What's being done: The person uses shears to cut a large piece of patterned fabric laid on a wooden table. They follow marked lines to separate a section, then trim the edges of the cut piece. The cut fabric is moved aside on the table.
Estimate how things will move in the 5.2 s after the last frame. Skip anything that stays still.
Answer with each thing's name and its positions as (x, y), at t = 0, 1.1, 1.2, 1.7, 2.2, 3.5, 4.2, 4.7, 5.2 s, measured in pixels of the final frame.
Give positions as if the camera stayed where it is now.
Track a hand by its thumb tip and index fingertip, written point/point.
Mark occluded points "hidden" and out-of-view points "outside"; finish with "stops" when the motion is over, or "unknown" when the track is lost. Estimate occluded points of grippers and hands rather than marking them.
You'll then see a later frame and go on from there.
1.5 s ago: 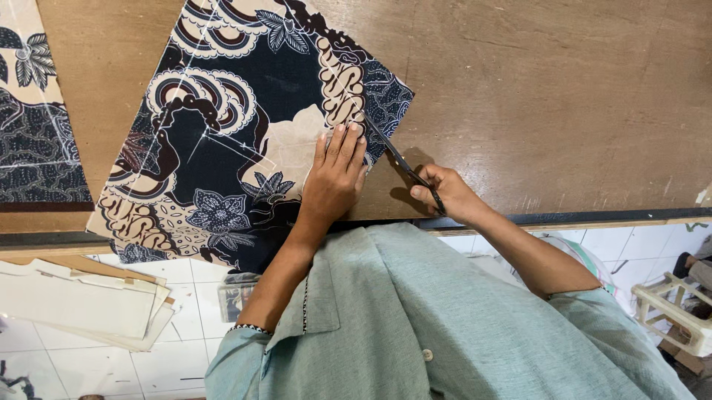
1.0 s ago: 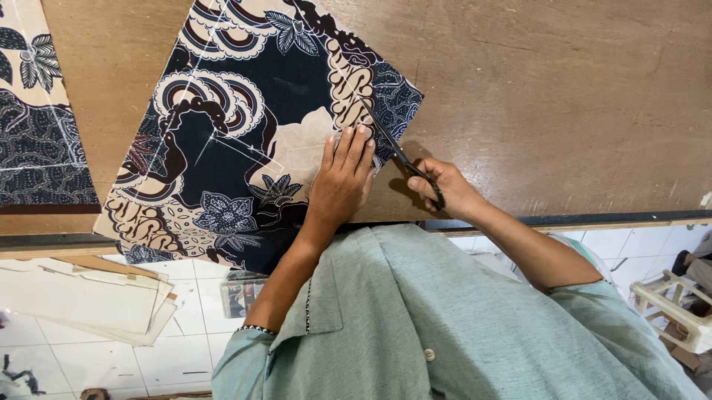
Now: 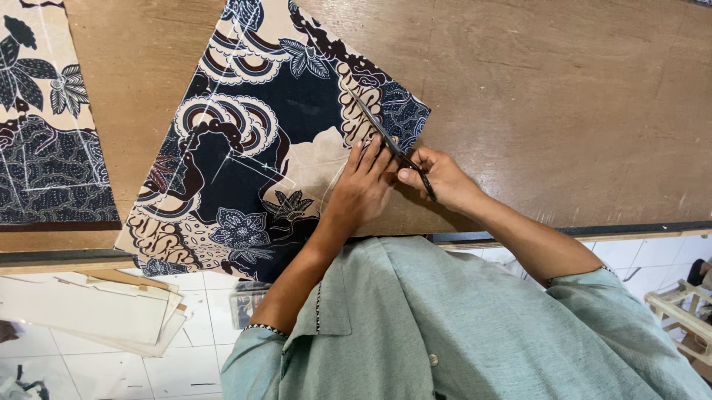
black tailor's shears: (393, 146) (375, 113) (373, 110) (362, 94) (342, 67) (402, 167) (391, 176) (417, 186) (435, 190)
large batik fabric panel: (263, 150) (263, 150) (263, 150) (263, 150) (263, 150) (299, 192) (206, 128) (203, 86) (212, 103)
left hand: (391, 183)/(395, 156) (401, 186)/(400, 154) (402, 185)/(399, 156) (402, 188)/(402, 152) (402, 187)/(404, 150) (249, 185)/(238, 169) (39, 36)/(23, 32) (332, 124)/(312, 84) (338, 180)/(328, 156)
right hand: (399, 173)/(407, 173) (379, 134)/(390, 140) (377, 132)/(389, 138) (367, 117)/(379, 125) (340, 86)/(357, 96) (405, 194)/(421, 190) (394, 203)/(407, 205) (421, 220)/(429, 218) (456, 219)/(465, 208)

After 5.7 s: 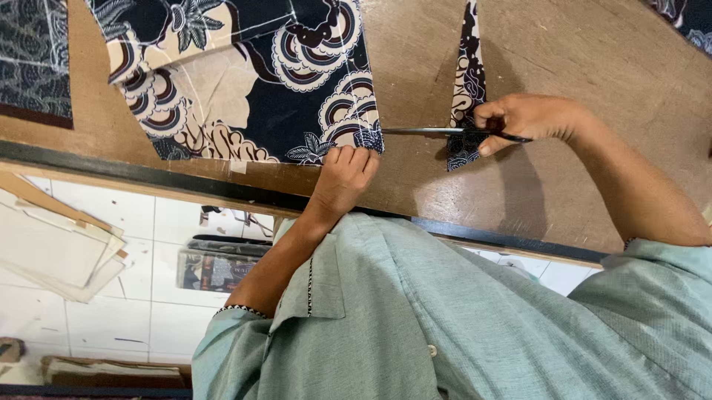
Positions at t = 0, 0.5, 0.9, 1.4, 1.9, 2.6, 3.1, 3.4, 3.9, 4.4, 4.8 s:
black tailor's shears: (456, 131) (445, 128) (438, 126) (432, 178) (398, 186) (393, 184) (394, 182) (394, 180) (394, 181) (400, 190) (372, 229)
large batik fabric panel: (228, 39) (228, 39) (228, 39) (228, 39) (228, 39) (228, 39) (228, 39) (228, 39) (228, 39) (228, 39) (199, 2)
left hand: (369, 166)/(374, 154) (373, 166)/(377, 155) (372, 168)/(376, 157) (371, 168)/(373, 155) (369, 167)/(371, 159) (368, 167)/(373, 161) (368, 167)/(374, 160) (367, 167)/(374, 160) (368, 168)/(373, 161) (325, 111)/(336, 90) (312, 96)/(323, 53)
right hand: (480, 156)/(494, 141) (465, 152)/(475, 132) (460, 149)/(476, 131) (445, 206)/(454, 201) (401, 215)/(406, 212) (391, 211)/(398, 208) (391, 210)/(400, 209) (392, 208)/(400, 207) (393, 208)/(401, 207) (405, 221)/(409, 221) (381, 258)/(384, 256)

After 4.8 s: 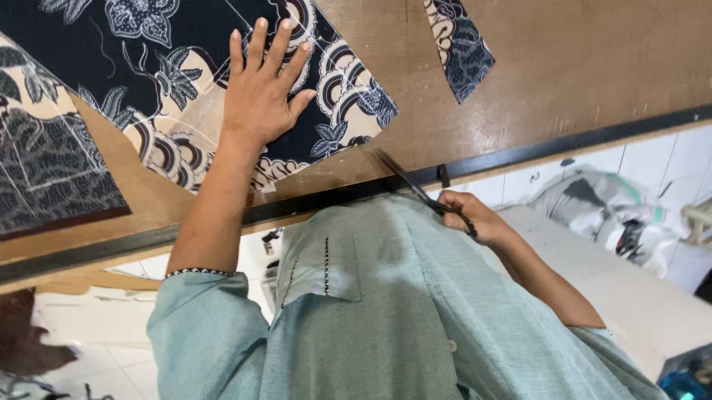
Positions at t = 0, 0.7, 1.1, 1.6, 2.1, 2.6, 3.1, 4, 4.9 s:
black tailor's shears: (423, 196) (379, 176) (377, 177) (374, 173) (368, 171) (366, 163) (364, 150) (360, 126) (392, 145)
large batik fabric panel: (184, 56) (162, 36) (162, 36) (165, 29) (182, 14) (194, 5) (204, 9) outside (216, 3)
left hand: (316, 93)/(309, 47) (315, 87)/(301, 41) (317, 87)/(303, 40) (319, 85)/(306, 40) (343, 102)/(354, 52) (350, 99)/(358, 46) (352, 97)/(353, 43) (354, 92)/(344, 39) (355, 94)/(343, 41)
right hand: (443, 221)/(445, 218) (384, 200)/(391, 198) (383, 202)/(392, 201) (375, 197)/(385, 197) (367, 196)/(376, 202) (362, 187)/(370, 193) (358, 173)/(366, 182) (352, 150)/(360, 162) (390, 154)/(385, 170)

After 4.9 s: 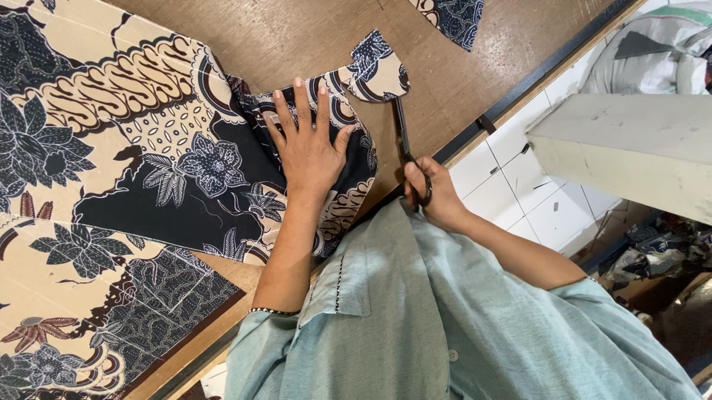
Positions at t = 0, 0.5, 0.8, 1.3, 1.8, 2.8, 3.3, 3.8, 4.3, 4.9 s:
black tailor's shears: (407, 153) (444, 151) (438, 136) (439, 99) (451, 88) (449, 84) (471, 64) (516, 15) (510, 20) (486, 95)
large batik fabric panel: (198, 153) (198, 153) (198, 153) (198, 153) (198, 153) (198, 153) (198, 153) (198, 153) (272, 152) (264, 110)
long triangular batik offcut: (451, 17) (451, 17) (451, 17) (451, 17) (451, 17) (451, 17) (451, 17) (451, 17) outside outside
small batik scrap with blue flower: (379, 71) (373, 76) (381, 103) (407, 113) (407, 113) (407, 113) (438, 111) (498, 46) (522, 34) (515, 39)
left hand: (353, 127)/(322, 88) (379, 110)/(367, 84) (377, 128)/(372, 115) (381, 135)/(384, 120) (384, 137)/(389, 121) (392, 134)/(396, 121) (420, 126)/(425, 113) (386, 122)/(378, 95) (402, 92)/(371, 60) (246, 68)/(211, 57)
right hand: (408, 164)/(410, 178) (447, 176)/(452, 183) (451, 165)/(461, 157) (463, 120)/(482, 102) (476, 102)/(491, 90) (476, 104)/(491, 87) (510, 76)/(520, 68) (526, 45)/(537, 36) (519, 53)/(529, 58) (504, 123)/(509, 115)

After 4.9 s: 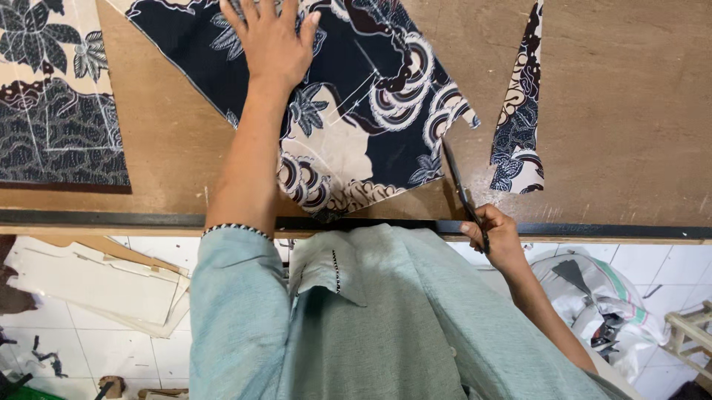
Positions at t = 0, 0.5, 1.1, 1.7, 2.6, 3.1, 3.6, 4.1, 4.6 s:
black tailor's shears: (464, 196) (449, 220) (416, 207) (402, 201) (395, 189) (393, 180) (395, 169) (400, 158) (404, 148)
large batik fabric panel: (306, 56) (335, 47) (362, 76) (362, 76) (362, 76) (358, 73) (360, 69) (362, 63) (361, 56)
left hand: (315, 14)/outside (326, 22)/outside (369, 184)/(367, 169) (370, 185)/(372, 171) (372, 186)/(372, 174) (372, 188)/(373, 176) (376, 193)/(375, 179) (380, 195)/(384, 179) (383, 194)/(386, 180)
right hand: (463, 225)/(469, 223) (464, 249)/(465, 249) (426, 236)/(436, 234) (407, 237)/(416, 230) (401, 217)/(408, 218) (400, 206)/(409, 207) (404, 196)/(414, 195) (411, 185)/(421, 183) (417, 173)/(429, 170)

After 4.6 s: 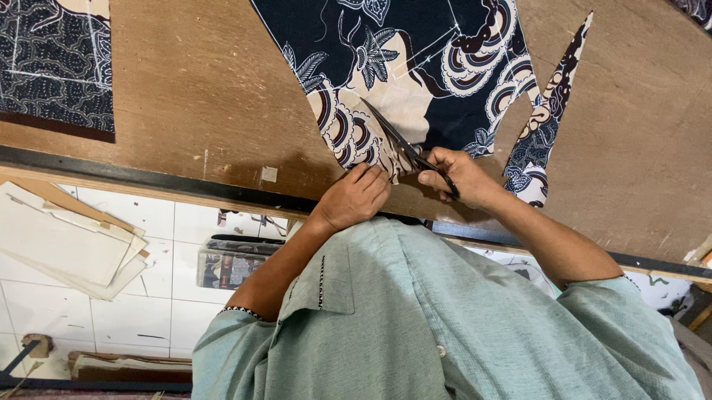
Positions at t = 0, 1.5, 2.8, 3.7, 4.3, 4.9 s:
black tailor's shears: (409, 150) (411, 84) (392, 65) (495, 110) (565, 177) (553, 216)
large batik fabric panel: (395, 44) (385, 9) (385, 9) (385, 9) (385, 9) (400, 8)
curved batik scrap with arc pattern: hidden (355, 130) (361, 131) (364, 139) (351, 196) (275, 222)
left hand: (381, 194)/(387, 180) (390, 192)/(395, 177) (398, 189)/(401, 178) (396, 202)/(400, 191) (350, 214)/(351, 209) (251, 216)/(254, 212)
right hand: (419, 178)/(429, 177) (444, 117)/(462, 99) (434, 94)/(445, 70) (493, 132)/(505, 127) (524, 194)/(551, 193) (306, 58)/outside

